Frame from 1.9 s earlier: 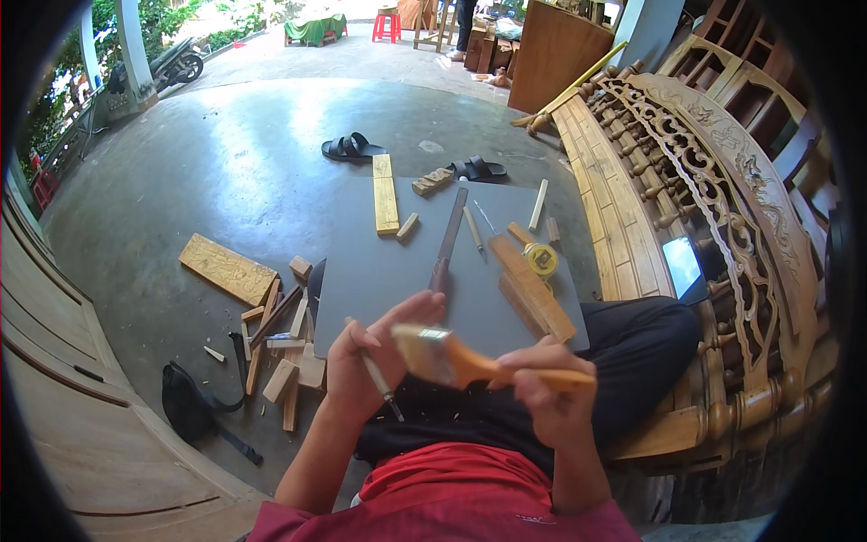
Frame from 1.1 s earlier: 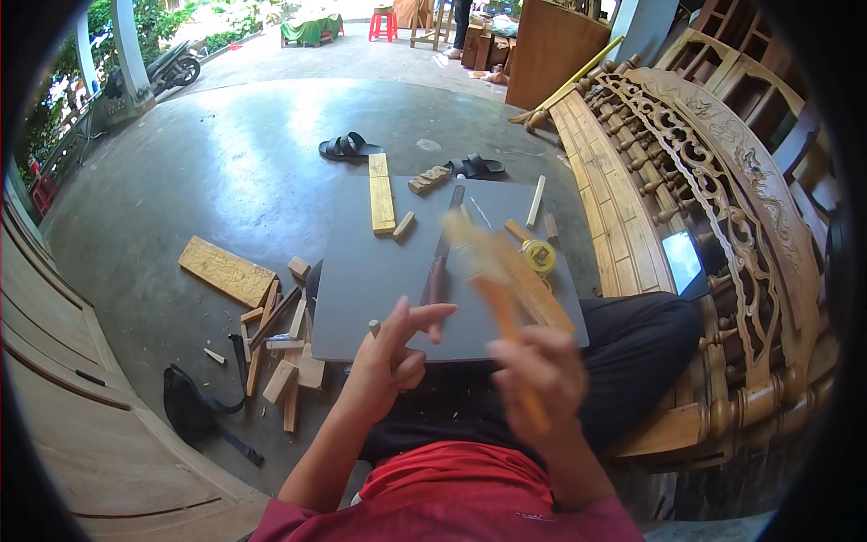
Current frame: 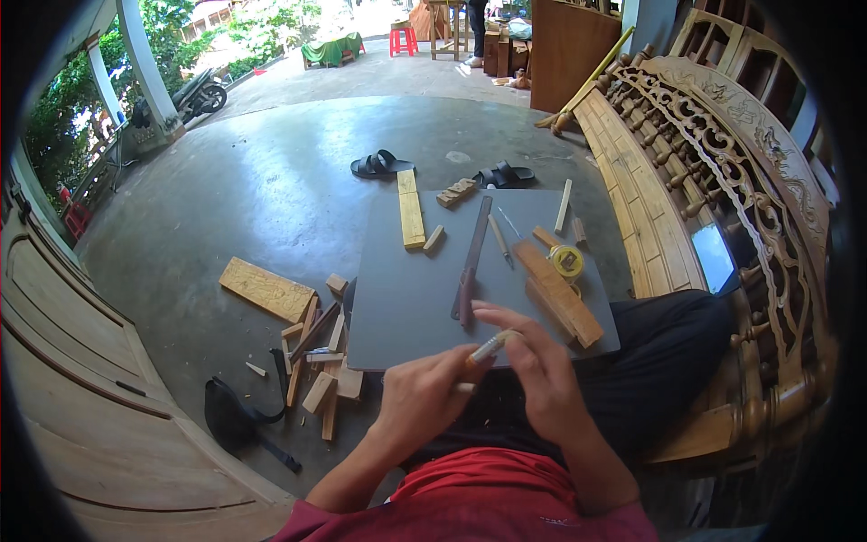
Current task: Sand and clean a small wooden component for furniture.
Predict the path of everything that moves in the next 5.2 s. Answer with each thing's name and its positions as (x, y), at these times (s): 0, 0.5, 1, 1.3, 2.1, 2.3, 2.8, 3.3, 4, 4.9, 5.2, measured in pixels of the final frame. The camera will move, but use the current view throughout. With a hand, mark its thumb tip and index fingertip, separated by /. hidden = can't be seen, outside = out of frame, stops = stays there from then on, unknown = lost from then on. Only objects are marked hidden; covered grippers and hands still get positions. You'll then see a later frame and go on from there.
orange-handled paintbrush: (473, 366) (505, 405) (511, 412) (502, 399) (527, 422) (501, 386) (506, 420) (445, 342) (406, 318) (408, 337) (493, 418)
wooden-handled carving tool: (465, 388) (491, 431) (497, 434) (487, 423) (504, 445) (490, 412) (491, 442) (431, 379) (399, 351) (401, 361) (487, 440)
left hand: (480, 373)/(478, 349) (499, 420)/(517, 388) (499, 432)/(520, 396) (488, 415)/(503, 383) (511, 442)/(529, 406) (506, 394)/(507, 371) (507, 424)/(524, 400) (461, 356)/(456, 339) (446, 330)/(442, 319) (437, 334)/(439, 336) (496, 420)/(501, 400)
right hand: (514, 339)/(488, 316) (555, 305)/(544, 247) (507, 340)/(481, 335) (511, 343)/(473, 349) (625, 279)/(604, 233) (563, 336)/(525, 296) (564, 334)/(542, 269) (517, 386)/(500, 317) (538, 394)/(513, 318) (488, 401)/(491, 321) (539, 349)/(547, 272)

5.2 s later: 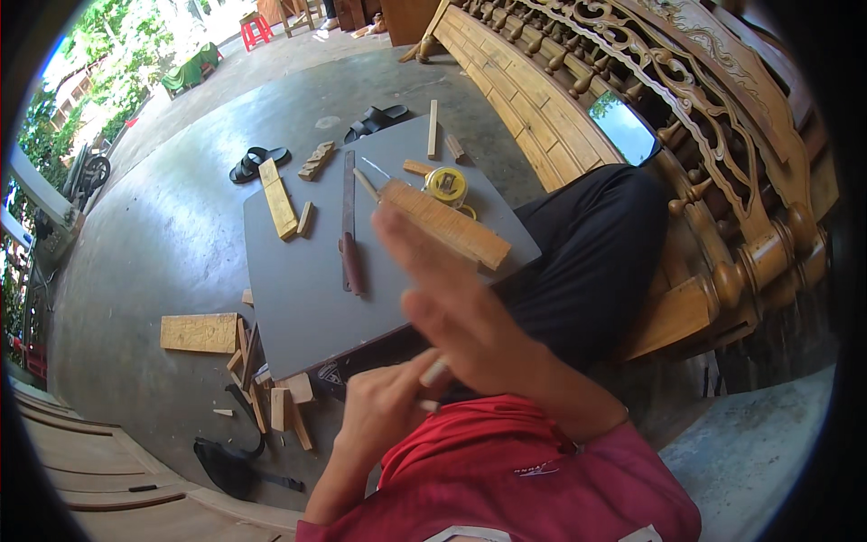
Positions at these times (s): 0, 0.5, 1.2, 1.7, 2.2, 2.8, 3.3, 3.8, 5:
orange-handled paintbrush: (425, 379) (376, 348) (346, 314) (362, 328) (418, 265) (406, 307) (388, 310) (390, 270) (390, 270)
wooden-handled carving tool: (427, 405) (362, 375) (326, 355) (302, 395) (306, 371) (306, 344) (324, 346) stops
left hand: (428, 380)/(422, 360) (386, 348)/(376, 325) (344, 311)/(367, 283) (273, 339)/(325, 268) (265, 322)/(310, 265) (278, 310)/(332, 272) (284, 316)/(337, 283) (275, 325)/(319, 305) (281, 314)/(323, 312)
right hand: (405, 308)/(392, 215) (395, 353)/(365, 305) (387, 345)/(389, 337) (424, 337)/(407, 308) (455, 297)/(446, 275) (456, 318)/(446, 291) (439, 318)/(430, 293) (445, 344)/(429, 300) (471, 388)/(469, 383)

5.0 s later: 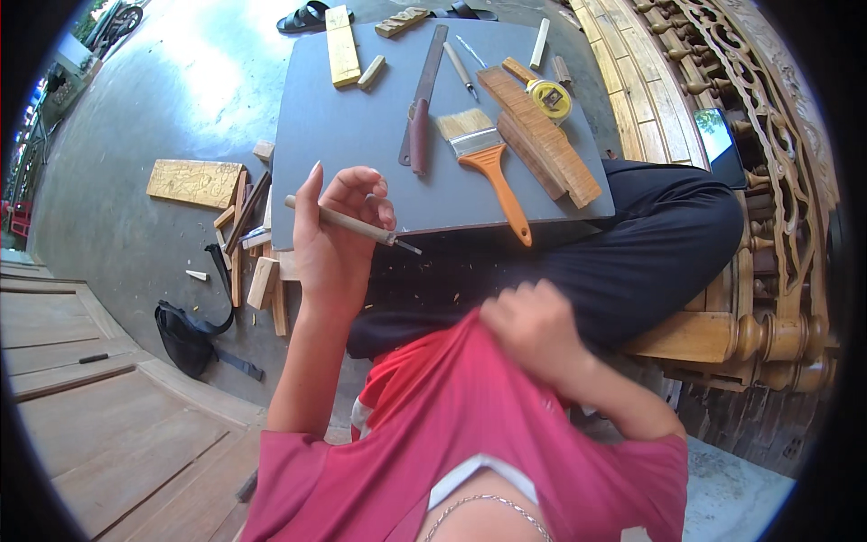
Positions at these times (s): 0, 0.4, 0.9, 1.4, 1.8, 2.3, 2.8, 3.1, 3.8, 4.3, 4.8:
wooden-handled carving tool: (354, 225) (376, 215) (467, 233) (490, 127) (489, 114) stops
long yellow-brown wooden piece: (542, 134) (542, 134) (542, 134) (542, 134) (542, 134) (541, 132) (461, 141) (336, 183) (310, 180) (328, 184) (366, 168)
folded maroon sandpaper: (419, 135) (419, 135) (419, 135) (419, 135) (419, 135) (419, 135) (419, 135) (419, 135) (421, 152) (460, 186) (457, 199)
left hand: (315, 167)/(373, 179) (334, 155)/(411, 179) (506, 253)/(491, 188) (432, 199)/(419, 164) (447, 201)/(437, 158) (456, 209)/(449, 164) (414, 172)/(416, 130) (309, 166)/(327, 143) (316, 172)/(313, 155) (327, 169)/(327, 153) (379, 179)/(346, 151)
right hand: (499, 322)/(501, 317) (620, 206)/(625, 204) (469, 277)/(490, 264) (505, 166)/(527, 152) (479, 225)/(487, 203) (573, 183)/(593, 150) (553, 182)/(508, 180) (464, 180)/(450, 154) (450, 157)/(450, 130) (479, 183)/(480, 178) (477, 202)/(477, 192)

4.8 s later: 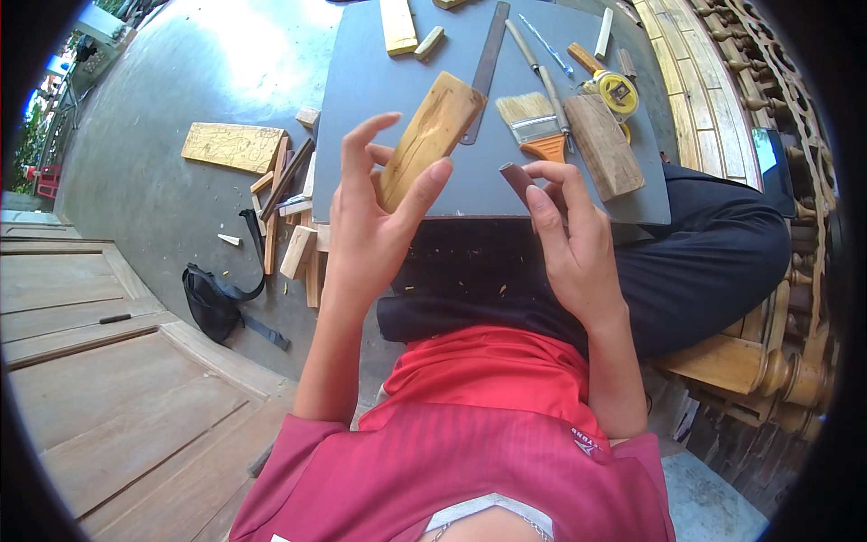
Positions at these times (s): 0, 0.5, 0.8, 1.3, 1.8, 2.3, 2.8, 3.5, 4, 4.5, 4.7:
long yellow-brown wooden piece: (425, 142) (381, 189) (372, 197) (366, 205) (368, 207) (365, 208) (368, 210) (371, 200) stops
folded maroon sandpaper: (523, 187) (516, 184) (467, 135) (441, 140) (443, 144) (444, 148) (445, 152) hidden hidden hidden (443, 137)
left hand: (436, 155)/(400, 122) (418, 178)/(390, 142) (439, 154)/(412, 115) (429, 147)/(415, 116) (430, 151)/(418, 113) (430, 150)/(416, 115) (432, 152)/(417, 117) (427, 150)/(412, 119) stops
right hand: (540, 191)/(538, 181) (516, 193)/(523, 157) (476, 150)/(482, 127) (462, 146)/(462, 119) (465, 143)/(459, 111) (462, 140)/(457, 110) (473, 158)/(462, 125) (457, 150)/(459, 139) (448, 157)/(451, 149) (450, 142)/(449, 131) (454, 156)/(454, 146)

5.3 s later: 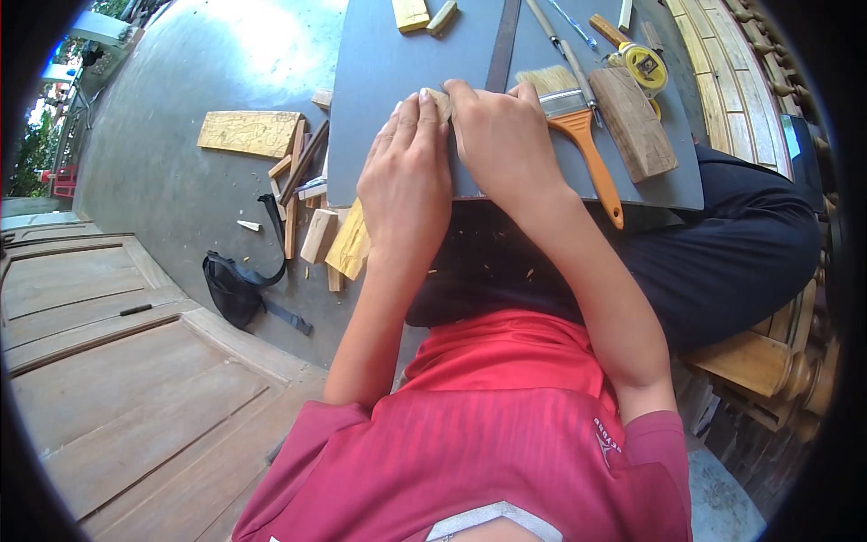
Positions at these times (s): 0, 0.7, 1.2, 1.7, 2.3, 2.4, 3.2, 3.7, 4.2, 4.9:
long yellow-brown wooden piece: (386, 184) (393, 184) (387, 185) (377, 190) (379, 190) (380, 190) (379, 186) (374, 140) (376, 176) (373, 171)
folded maroon sandpaper: hidden hidden hidden hidden (448, 108) (454, 117) (471, 139) (500, 138) (505, 143) (462, 95)
right hand: (463, 119)/(462, 108) (483, 120)/(473, 99) (476, 114)/(465, 92) (469, 138)/(462, 114) (467, 130)/(458, 105) (471, 136)/(464, 111) (484, 134)/(478, 122) (497, 152)/(502, 125) (500, 154)/(509, 119) (463, 105)/(467, 77)

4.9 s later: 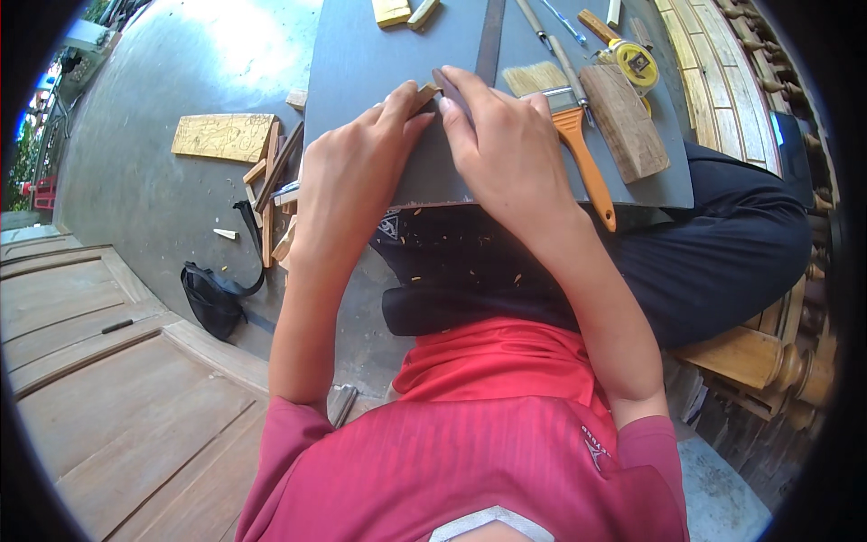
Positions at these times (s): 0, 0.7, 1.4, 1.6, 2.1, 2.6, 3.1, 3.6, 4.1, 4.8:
long yellow-brown wooden piece: (356, 173) (367, 179) (376, 186) stops
left hand: (426, 117)/(414, 89) (429, 117)/(412, 112) (432, 121)/(411, 101) stops
right hand: (453, 103)/(456, 73) (460, 110)/(454, 69) (466, 121)/(456, 78) (475, 137)/(469, 94) (467, 115)/(462, 84) (471, 117)/(470, 95) (463, 110)/(463, 87) (476, 131)/(467, 91) (480, 134)/(470, 93) (473, 127)/(465, 91)

